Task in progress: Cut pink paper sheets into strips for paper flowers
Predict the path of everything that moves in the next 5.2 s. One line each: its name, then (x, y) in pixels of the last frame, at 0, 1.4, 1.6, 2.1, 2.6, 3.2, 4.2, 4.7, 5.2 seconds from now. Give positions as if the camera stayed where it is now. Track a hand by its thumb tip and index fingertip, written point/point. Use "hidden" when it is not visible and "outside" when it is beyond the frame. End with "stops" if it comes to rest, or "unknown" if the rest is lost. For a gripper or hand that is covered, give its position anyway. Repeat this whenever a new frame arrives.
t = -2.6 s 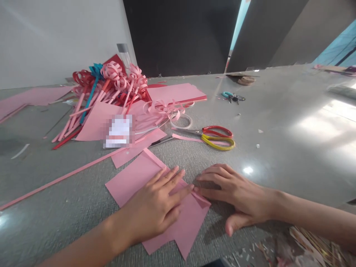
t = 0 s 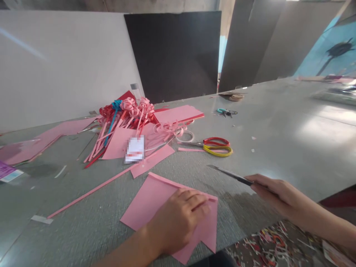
notched pink paper sheet: (170, 214) (170, 202) (170, 203) (171, 201) (171, 202) (170, 202) (170, 209) (174, 212) (192, 228)
slim metal knife: hidden (239, 217) (237, 216) (237, 216) (233, 212) (221, 202) (196, 187) (197, 189) (219, 205)
left hand: (199, 219)/(211, 209) (203, 227)/(217, 206) (211, 234)/(217, 208) (217, 245)/(217, 209) (219, 249)/(218, 211) (223, 254)/(218, 211) (225, 256)/(217, 211) (181, 191)/(182, 184) (204, 222)/(197, 199)

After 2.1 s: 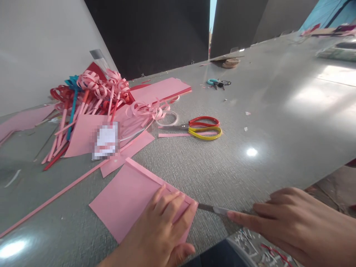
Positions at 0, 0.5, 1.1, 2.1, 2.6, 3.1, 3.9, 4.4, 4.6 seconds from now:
notched pink paper sheet: (142, 208) (143, 208) (142, 208) (144, 214) (147, 218) (168, 235) stops
slim metal knife: (220, 211) (216, 206) (203, 197) (174, 184) (175, 187) (199, 204) (185, 192) stops
left hand: (195, 251)/(198, 208) (198, 256)/(199, 209) (201, 263)/(199, 210) outside/(198, 209) (155, 193)/(159, 181) (181, 227)/(177, 197) (177, 219)/(177, 195) (169, 205)/(162, 187) (171, 206)/(162, 188)
right hand: (265, 223)/(227, 214) (254, 219)/(220, 210) (235, 204)/(208, 199) (197, 189)/(181, 185) (196, 188)/(180, 186) (224, 212)/(202, 203) (204, 197)/(188, 193) stops

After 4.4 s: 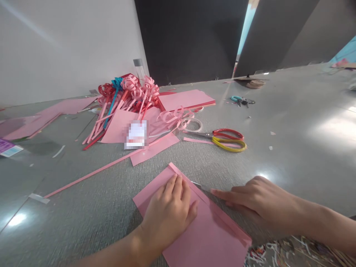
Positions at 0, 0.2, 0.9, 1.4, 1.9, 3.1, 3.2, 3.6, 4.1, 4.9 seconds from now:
notched pink paper sheet: (192, 225) (192, 226) (193, 227) (193, 226) (194, 225) (192, 222) (192, 222) (192, 220) (168, 208) (168, 178)
slim metal knife: (210, 191) (209, 190) (191, 175) (185, 169) (199, 146) (202, 142) (201, 144) (202, 142) (208, 144) (208, 144)
narrow pink paper strip: hidden hidden (214, 207) (214, 207) (194, 169) (196, 144) stops
left hand: (194, 200)/(186, 183) (195, 201)/(186, 184) (197, 203)/(187, 186) (196, 202)/(187, 185) (195, 200)/(190, 177) (193, 198)/(189, 176) (193, 197)/(189, 176) (192, 198)/(190, 177) (184, 193)/(203, 191) (189, 194)/(189, 181)
right hand: (230, 202)/(212, 193) (228, 201)/(211, 193) (208, 181)/(194, 177) (196, 179)/(186, 167) (201, 167)/(196, 142) (211, 147)/(206, 141) (211, 147)/(205, 144) (209, 146)/(205, 143) (206, 174)/(200, 175) (205, 182)/(198, 185)

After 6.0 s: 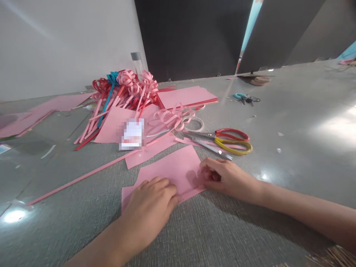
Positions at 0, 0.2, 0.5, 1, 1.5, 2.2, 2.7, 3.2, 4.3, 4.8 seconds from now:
notched pink paper sheet: (165, 179) (165, 179) (165, 181) (164, 179) (164, 180) (168, 209) (185, 222) (186, 223) (186, 227) (180, 217)
left hand: (174, 195)/(172, 206) (175, 195)/(172, 206) (175, 194)/(173, 205) (174, 196)/(172, 208) (173, 196)/(174, 202) (188, 222)/(198, 205) (189, 206)/(199, 196) (192, 208)/(199, 197) (192, 212)/(201, 197) (189, 212)/(198, 197)
right hand: (204, 181)/(204, 175) (205, 180)/(206, 177) (204, 181)/(205, 178) (204, 181)/(206, 179) (202, 181)/(202, 180) (204, 192)/(201, 196) (208, 189)/(195, 192) (207, 189)/(194, 190) (201, 185)/(188, 178) (205, 197)/(191, 189)

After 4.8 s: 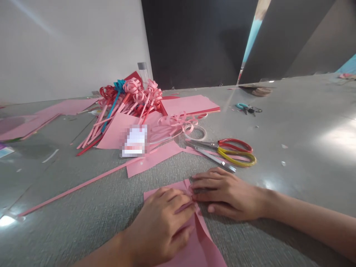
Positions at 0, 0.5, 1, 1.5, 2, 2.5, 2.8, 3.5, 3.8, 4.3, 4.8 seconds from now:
notched pink paper sheet: (182, 234) (183, 238) (183, 241) (179, 226) (176, 226) (179, 230) (177, 226) (179, 229) (179, 228) (179, 229) (179, 232)
left hand: (192, 228)/(202, 212) (191, 227)/(202, 209) (190, 224)/(197, 198) (176, 193)/(182, 175) (176, 196)/(183, 180) (187, 226)/(191, 186) (186, 232)/(192, 190) unknown
right hand: (209, 211)/(194, 202) (203, 205)/(187, 187) (205, 204)/(188, 186) (213, 237)/(183, 190) (219, 254)/(182, 198) (235, 264)/(190, 204) (240, 266)/(192, 211) outside/(202, 223) outside/(201, 226) outside/(210, 246) outside/(211, 251)

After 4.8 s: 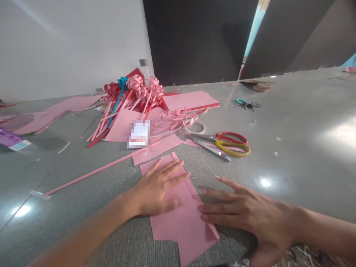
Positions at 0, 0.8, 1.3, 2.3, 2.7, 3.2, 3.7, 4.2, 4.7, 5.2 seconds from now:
notched pink paper sheet: (178, 206) (175, 207) (175, 207) (167, 201) (169, 199) (167, 197) (168, 195) (170, 196) (169, 197) (169, 199)
slim metal knife: (211, 149) (211, 149) (211, 149) (242, 185) (239, 255) (239, 243) (240, 233) (224, 208) (203, 184) (188, 163)
right hand: outside/(203, 218) outside/(213, 238) outside/(211, 243) (247, 191)/(240, 186) outside/(252, 257) outside/(244, 241) (271, 260)/(246, 234) (241, 219)/(222, 206) (216, 190)/(203, 183) (197, 166)/(188, 162)

